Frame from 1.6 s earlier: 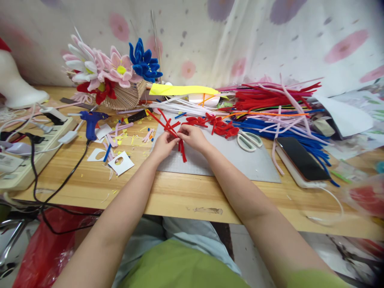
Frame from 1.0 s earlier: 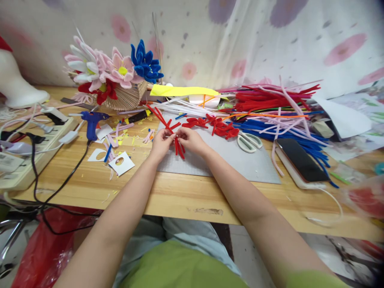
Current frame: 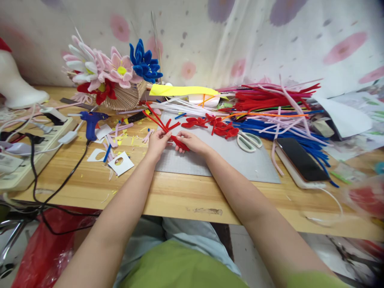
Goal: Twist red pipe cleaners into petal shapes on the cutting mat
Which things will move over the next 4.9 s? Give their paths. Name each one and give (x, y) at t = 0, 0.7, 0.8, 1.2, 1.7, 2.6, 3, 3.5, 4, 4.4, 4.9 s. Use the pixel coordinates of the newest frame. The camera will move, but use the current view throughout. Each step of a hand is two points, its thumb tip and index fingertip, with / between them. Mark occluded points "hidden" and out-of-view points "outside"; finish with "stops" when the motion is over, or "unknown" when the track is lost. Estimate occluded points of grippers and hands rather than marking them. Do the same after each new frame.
red pipe cleaner bundle: (170, 136) (168, 134) (167, 135) (161, 140) (156, 142) (164, 133) (166, 133) (166, 132) stops
left hand: (174, 131)/(170, 134) (166, 126)/(165, 129) (160, 124)/(161, 127) (148, 121)/(152, 124) (141, 125)/(143, 129) (172, 134)/(168, 132) (174, 134)/(170, 132) (173, 131)/(168, 130) (170, 131)/(168, 129) (169, 131)/(166, 129) (170, 126)/(171, 130)
right hand: (175, 137)/(177, 140) (173, 138)/(175, 140) (171, 140)/(175, 143) (165, 147)/(173, 153) (161, 151)/(169, 156) (171, 140)/(173, 142) (172, 141)/(175, 140) (168, 142)/(172, 143) (170, 142)/(172, 145) (169, 139)/(170, 146) (169, 139)/(169, 143)

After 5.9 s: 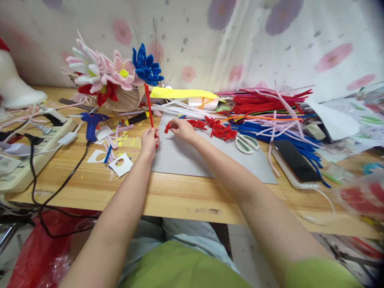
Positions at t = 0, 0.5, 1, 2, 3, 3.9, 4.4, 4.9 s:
red pipe cleaner bundle: (152, 126) (174, 134) (176, 136) (175, 135) (181, 138) (182, 138) (184, 136) (185, 135)
short red pipe cleaner piece: (170, 126) (182, 151) (187, 153) (194, 137) (191, 143) (192, 144) (189, 145) (196, 138)
left hand: (157, 127)/(158, 130) (182, 141)/(178, 140) (183, 145)/(179, 139) (175, 136)/(177, 140) (180, 140)/(182, 137) (183, 140)/(183, 137) (185, 142)/(179, 136) (183, 142)/(184, 133)
right hand: (172, 130)/(170, 130) (180, 145)/(181, 139) (182, 144)/(181, 139) (195, 130)/(200, 129) (192, 135)/(190, 131) (192, 134)/(189, 129) (189, 135)/(188, 134) (201, 128)/(195, 122)

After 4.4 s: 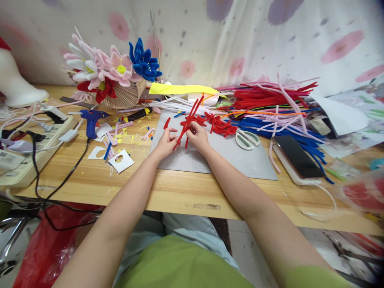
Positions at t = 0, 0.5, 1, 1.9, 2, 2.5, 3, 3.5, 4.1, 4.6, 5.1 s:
red pipe cleaner bundle: (183, 132) (183, 131) (184, 132) (187, 131) (188, 131) (179, 137) (178, 137) (180, 139) (178, 138) (175, 137) (171, 135)
short red pipe cleaner piece: (187, 141) (194, 134) (201, 129) (185, 140) (186, 143) hidden hidden hidden hidden hidden hidden
left hand: (183, 138)/(178, 132) (182, 138)/(183, 130) (180, 139)/(183, 132) (179, 135)/(180, 135) (181, 137)/(181, 138) (184, 138)/(178, 137) (180, 135)/(177, 135) (180, 136)/(177, 136) (180, 134)/(177, 133) (177, 130)/(173, 133) (176, 131)/(173, 133)
right hand: (187, 131)/(187, 131) (200, 124)/(194, 118) (209, 121)/(204, 115) (189, 120)/(189, 127) (189, 120)/(189, 127) (177, 131)/(177, 124) (180, 137)/(180, 136) (181, 139)/(181, 140) (179, 140)/(180, 140) (177, 140)/(178, 138) (171, 141)/(168, 136)

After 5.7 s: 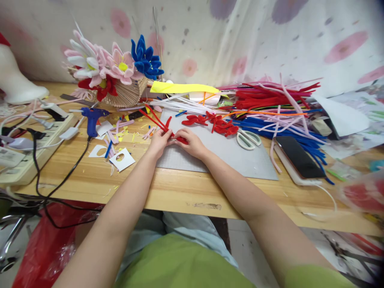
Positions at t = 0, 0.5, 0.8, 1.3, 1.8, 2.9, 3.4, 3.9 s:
red pipe cleaner bundle: (170, 134) (166, 132) (167, 132) (168, 131) (171, 133) (164, 129) (164, 129) (160, 129)
left hand: (174, 129)/(171, 132) (168, 124)/(165, 130) (165, 123)/(163, 130) (171, 125)/(168, 129) (178, 133)/(173, 129) (142, 107)/(152, 110) (148, 108)/(147, 108) (147, 109)/(145, 108)
right hand: (175, 141)/(173, 139) (175, 140)/(168, 137) (174, 139)/(168, 137) (177, 138)/(171, 136) (176, 137)/(176, 141) (173, 136)/(175, 143) (165, 131)/(167, 143) (160, 133)/(163, 145)

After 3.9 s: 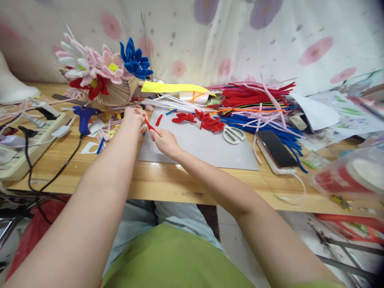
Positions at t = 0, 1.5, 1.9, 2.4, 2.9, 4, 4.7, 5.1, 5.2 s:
red pipe cleaner bundle: (150, 126) (171, 129) (171, 134) (170, 130) (172, 130) (170, 131) (164, 130) stops
left hand: (138, 108)/(136, 106) (172, 133)/(173, 134) (171, 133)/(171, 135) (168, 133)/(170, 132) (170, 132)/(173, 133) (171, 131)/(172, 132) (164, 126)/(166, 127) (163, 125)/(163, 123) (162, 124)/(164, 122)
right hand: (149, 130)/(152, 141) (171, 129)/(173, 127) (172, 128)/(174, 130) (169, 131)/(169, 131) (171, 128)/(172, 131) (170, 126)/(172, 129) (170, 126)/(168, 128) (164, 131)/(163, 132) (164, 131)/(163, 131)

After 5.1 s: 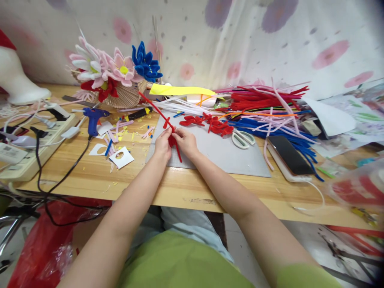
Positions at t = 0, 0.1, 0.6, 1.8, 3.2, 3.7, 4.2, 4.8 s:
red pipe cleaner bundle: (172, 134) (172, 134) (178, 135) (180, 139) (182, 139) (182, 139) (184, 141) (185, 138)
left hand: (171, 127)/(172, 125) (170, 126)/(172, 124) (166, 123)/(166, 118) (178, 138)/(176, 140) (175, 129)/(174, 128) (176, 129)/(176, 129) (176, 130)/(174, 132) (173, 124)/(173, 131)
right hand: (172, 134)/(171, 134) (172, 133)/(171, 134) (176, 135)/(177, 136) (177, 133)/(175, 134) (174, 128)/(177, 136) (174, 129)/(177, 136) (174, 130)/(176, 134) (176, 135)/(178, 138)

